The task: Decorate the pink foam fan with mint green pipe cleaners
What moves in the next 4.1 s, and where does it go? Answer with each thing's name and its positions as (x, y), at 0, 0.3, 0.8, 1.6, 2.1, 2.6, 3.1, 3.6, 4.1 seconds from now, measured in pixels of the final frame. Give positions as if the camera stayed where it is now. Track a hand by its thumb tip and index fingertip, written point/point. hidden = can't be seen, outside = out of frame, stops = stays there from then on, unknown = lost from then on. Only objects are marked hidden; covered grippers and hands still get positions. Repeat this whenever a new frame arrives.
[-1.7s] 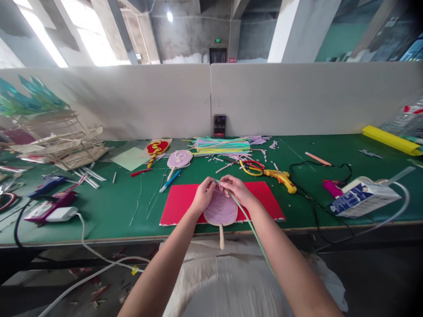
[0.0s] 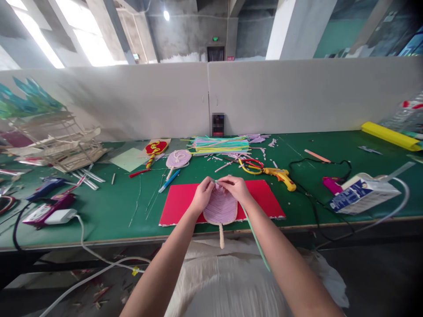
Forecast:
left hand: (214, 182)/(213, 188) (214, 181)/(214, 188) (216, 182)/(214, 189) (214, 182)/(215, 190) (212, 191)/(215, 194) (212, 191)/(214, 195) (211, 191)/(212, 195) (211, 190)/(213, 194) (213, 193)/(216, 195)
right hand: (219, 183)/(217, 182) (219, 183)/(218, 183) (220, 183)/(219, 183) (219, 184)/(217, 183) (216, 190)/(215, 190) (215, 190)/(215, 191) (215, 190)/(215, 191) (215, 187)/(215, 189) (215, 189)/(216, 193)

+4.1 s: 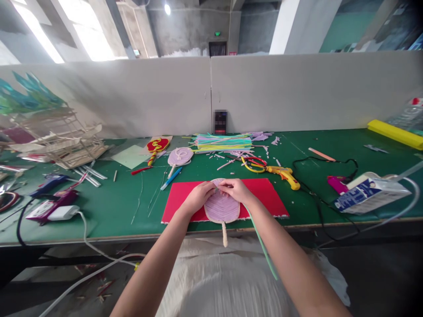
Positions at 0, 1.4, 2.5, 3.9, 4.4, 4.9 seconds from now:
mint green pipe cleaner: (253, 222) (253, 222) (250, 218) (217, 167) (229, 161) (241, 165)
left hand: (215, 191)/(218, 193) (214, 192)/(216, 193) (213, 185)/(212, 192) (215, 187)/(217, 193) (212, 185)/(214, 191) (210, 183)/(212, 188)
right hand: (218, 187)/(218, 191) (217, 188)/(217, 192) (221, 182)/(217, 182) (213, 183)/(216, 184) (214, 179)/(219, 181) (216, 177)/(221, 179)

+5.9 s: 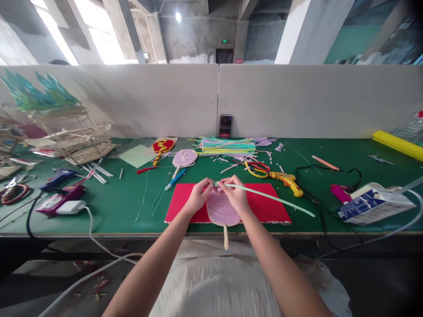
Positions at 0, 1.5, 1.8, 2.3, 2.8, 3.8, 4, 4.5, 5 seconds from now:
mint green pipe cleaner: (263, 195) (264, 198) (264, 198) (263, 195) (260, 191) (261, 206) (258, 210) (230, 220) (248, 224)
right hand: (220, 183)/(227, 186) (219, 184)/(226, 187) (220, 184)/(226, 187) (219, 183)/(226, 186) (219, 183)/(224, 184) (223, 182)/(221, 177) (222, 186)/(221, 188) (219, 191)/(217, 189) (226, 195)/(215, 195)

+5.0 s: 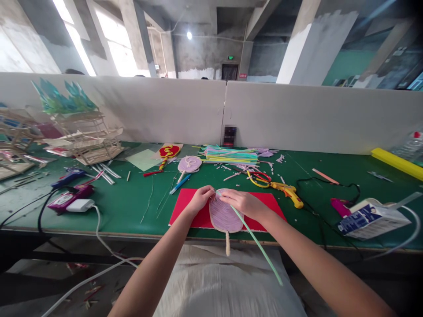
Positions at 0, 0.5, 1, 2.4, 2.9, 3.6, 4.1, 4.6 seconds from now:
mint green pipe cleaner: (250, 231) (224, 241) (201, 171) (248, 172) (232, 170) (237, 175) (232, 171) (238, 174)
left hand: (215, 191)/(214, 196) (216, 194)/(216, 199) (222, 197)/(221, 203) (216, 190)/(216, 195) (217, 191)/(217, 196) stops
right hand: (229, 201)/(219, 201) (217, 204)/(218, 209) (213, 200)/(217, 198) (220, 186)/(225, 188) (218, 192)/(220, 189) (219, 193)/(221, 192) stops

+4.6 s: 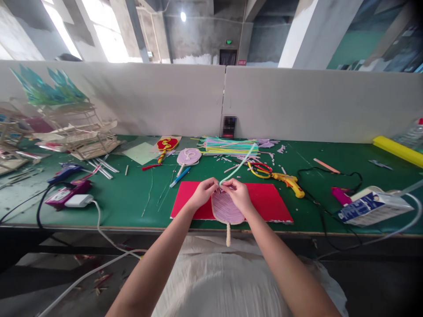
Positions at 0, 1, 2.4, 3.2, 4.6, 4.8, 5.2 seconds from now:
mint green pipe cleaner: (239, 166) (256, 190) (257, 210) (254, 217) (218, 236) (196, 210) (217, 157)
left hand: (219, 184)/(219, 189) (223, 188)/(223, 194) (220, 185)/(221, 190) (219, 183)/(219, 188) (221, 184)/(219, 188) (222, 186)/(220, 191) (225, 190)/(225, 195)
right hand: (221, 185)/(223, 186) (225, 188)/(225, 190) (226, 187)/(228, 192) (225, 185)/(226, 191) (225, 194)/(223, 200) (221, 196)/(223, 202) (219, 188)/(222, 188)

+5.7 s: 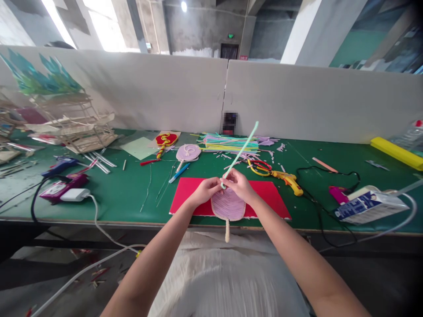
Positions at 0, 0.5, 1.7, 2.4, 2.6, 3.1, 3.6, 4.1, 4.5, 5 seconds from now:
mint green pipe cleaner: (240, 154) (248, 157) (262, 179) (262, 181) (261, 182) (255, 172) (245, 163) (244, 164) (255, 168) (265, 179)
right hand: (223, 180)/(226, 179) (223, 182)/(226, 182) (226, 181)/(231, 182) (226, 181)/(231, 182) (224, 184)/(230, 182) (224, 186)/(227, 183) (226, 186)/(225, 185) (228, 187)/(227, 181) (226, 184)/(227, 185) (226, 181)/(228, 183)

